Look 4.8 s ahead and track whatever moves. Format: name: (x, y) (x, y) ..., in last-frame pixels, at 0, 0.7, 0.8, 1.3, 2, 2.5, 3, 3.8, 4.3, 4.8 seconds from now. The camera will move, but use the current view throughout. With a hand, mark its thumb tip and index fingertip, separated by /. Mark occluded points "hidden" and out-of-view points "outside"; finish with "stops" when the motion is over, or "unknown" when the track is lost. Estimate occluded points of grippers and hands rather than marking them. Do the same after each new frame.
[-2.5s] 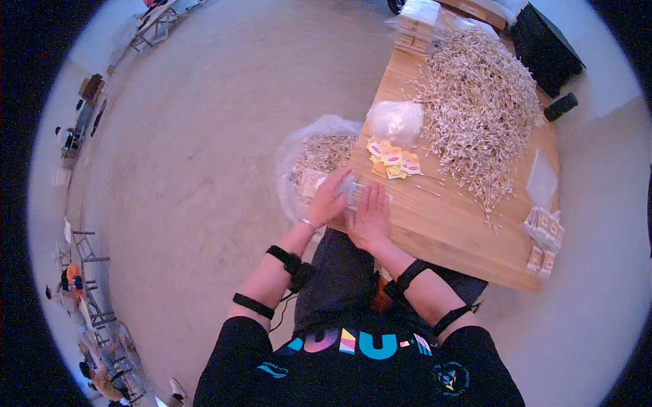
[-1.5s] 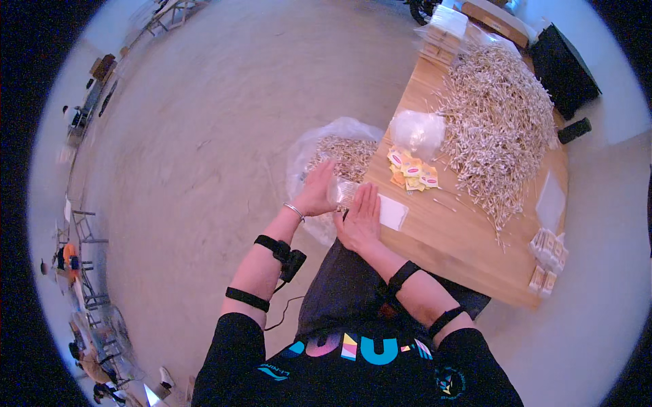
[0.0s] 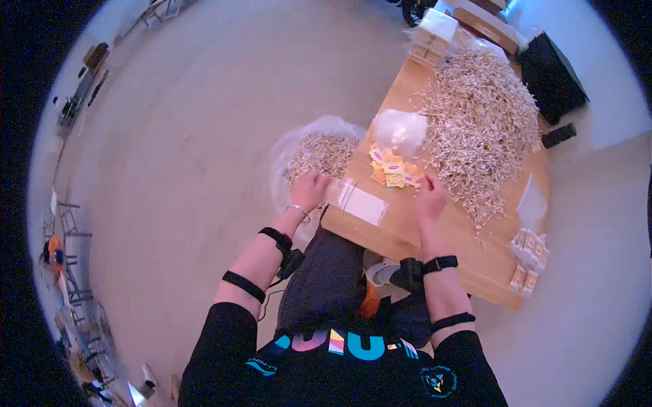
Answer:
yellow and pink paper label: (414, 180) (345, 194) (340, 193) stops
bunch of cotton swabs: hidden hidden hidden hidden hidden (412, 227) (414, 226) (427, 227) stops
left hand: (331, 178)/(322, 184) (334, 176)/(327, 181) (333, 176)/(328, 181) (331, 177)/(324, 182) (403, 225)/(406, 219) (405, 225)/(407, 223) (407, 224)/(416, 219) (415, 228)/(424, 215) (411, 225)/(417, 220) (406, 228)/(417, 221)
right hand: (423, 177)/(427, 176) (349, 187)/(350, 187) (346, 186)/(347, 187) (409, 192)/(415, 180) (420, 227)/(420, 223) (441, 227)/(441, 223) (463, 230)/(477, 225) (437, 233)/(445, 217) (439, 237)/(442, 230) (451, 231)/(452, 229)

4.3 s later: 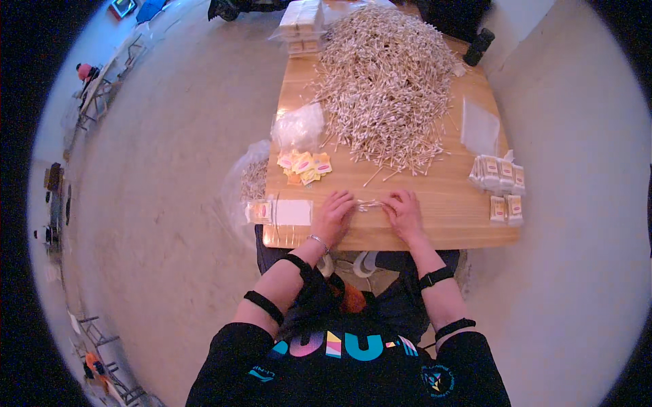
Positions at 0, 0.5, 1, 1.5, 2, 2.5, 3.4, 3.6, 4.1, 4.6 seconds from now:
bunch of cotton swabs: (368, 206) (365, 206) (366, 206) (355, 203) (364, 206) (362, 205) (359, 204) (355, 202) (349, 205) (347, 211)
left hand: (350, 210)/(353, 202) (347, 215)/(353, 204) (354, 212)/(357, 199) (355, 212)/(346, 186) (358, 213)/(356, 192) (357, 212)/(357, 194) (353, 214)/(353, 191) (344, 209)/(344, 187) (335, 203)/(334, 181) (335, 202)/(336, 184)
right hand: (386, 207)/(385, 200) (397, 197)/(398, 193) (395, 178)/(391, 166) (364, 199)/(360, 195) (386, 186)/(393, 183) (371, 190)/(372, 186) (372, 197)/(373, 180) (359, 204)/(363, 180) (347, 218)/(359, 189) (343, 231)/(355, 198)

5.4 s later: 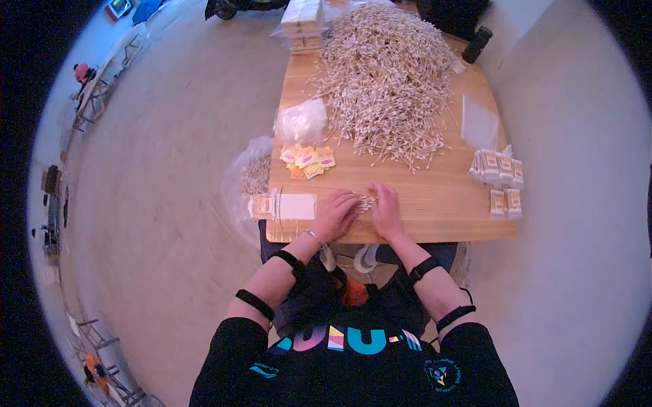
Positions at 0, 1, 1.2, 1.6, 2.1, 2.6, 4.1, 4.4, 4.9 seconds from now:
bunch of cotton swabs: (365, 203) (349, 205) (351, 202) (366, 204) (355, 196) (349, 201) (354, 198) (354, 200) (348, 204)
left hand: (357, 217)/(359, 197) (339, 190)/(337, 177) (350, 204)/(346, 189) (357, 215)/(357, 199) (349, 203)/(345, 180) (336, 195)/(338, 179) (333, 189)/(333, 173) (336, 189)/(335, 176) (330, 185)/(332, 173)
right hand: (377, 202)/(374, 184) (349, 223)/(355, 193) (354, 216)/(361, 190) (377, 197)/(375, 189) (365, 203)/(367, 183) (347, 226)/(357, 193) (363, 205)/(374, 178) (365, 194)/(377, 173) (357, 196)/(358, 177)

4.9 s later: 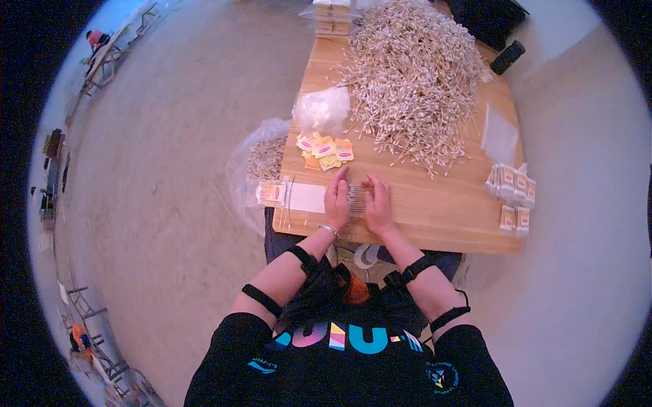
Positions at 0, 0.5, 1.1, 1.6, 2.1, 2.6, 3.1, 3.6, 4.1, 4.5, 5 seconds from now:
left hand: (341, 180)/(345, 167) (344, 179)/(348, 166) (343, 180)/(346, 168) (338, 178)/(344, 169) (338, 177)/(345, 168) (351, 226)/(350, 204) (359, 236)/(357, 209) (361, 235)/(354, 204) (362, 231)/(354, 201) (363, 225)/(354, 197) (364, 222)/(353, 195)
right hand: (368, 194)/(371, 174) (368, 197)/(378, 175) (352, 221)/(368, 188) (349, 218)/(366, 186) unknown

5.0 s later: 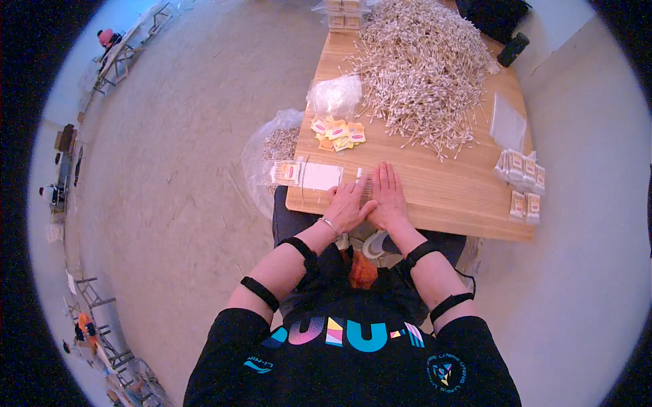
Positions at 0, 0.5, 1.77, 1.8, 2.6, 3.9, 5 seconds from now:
bunch of cotton swabs: (368, 182) (367, 182) (366, 182) (367, 182) (327, 176) (303, 174) (290, 170)
left hand: (375, 204)/(365, 177) (375, 200)/(365, 176) (363, 167)/(359, 164) (363, 166)/(360, 164) (317, 164)/(323, 155) (286, 161)/(294, 157) (286, 161)/(289, 155)

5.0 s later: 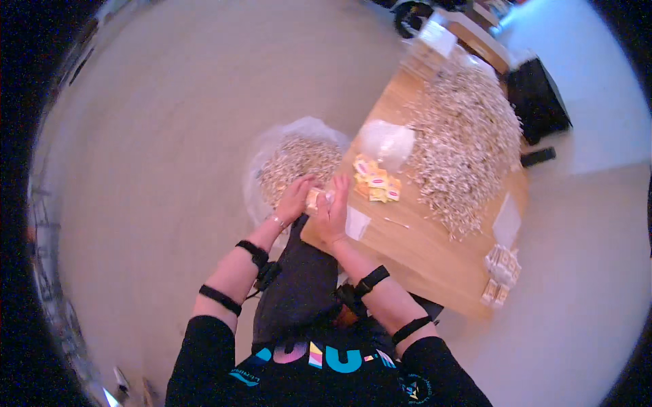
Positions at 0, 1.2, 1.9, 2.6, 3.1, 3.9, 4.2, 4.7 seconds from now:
few cotton swabs: (396, 223) (395, 228) (396, 233) (394, 235) (397, 232) (405, 242) (398, 243) (398, 245)
left hand: (310, 182)/(313, 175) (378, 237)/(391, 226) (380, 238)/(390, 229) (379, 239)/(388, 232) (383, 238)/(393, 226) (382, 237)/(392, 228) (383, 241)/(390, 234) (384, 239)/(392, 229)
right hand: (325, 192)/(343, 173) (436, 231)/(449, 222) (419, 227)/(422, 223) (412, 213)/(419, 206) (399, 232)/(401, 226) (426, 235)/(429, 233) (411, 230)/(416, 223) (409, 221)/(412, 212)

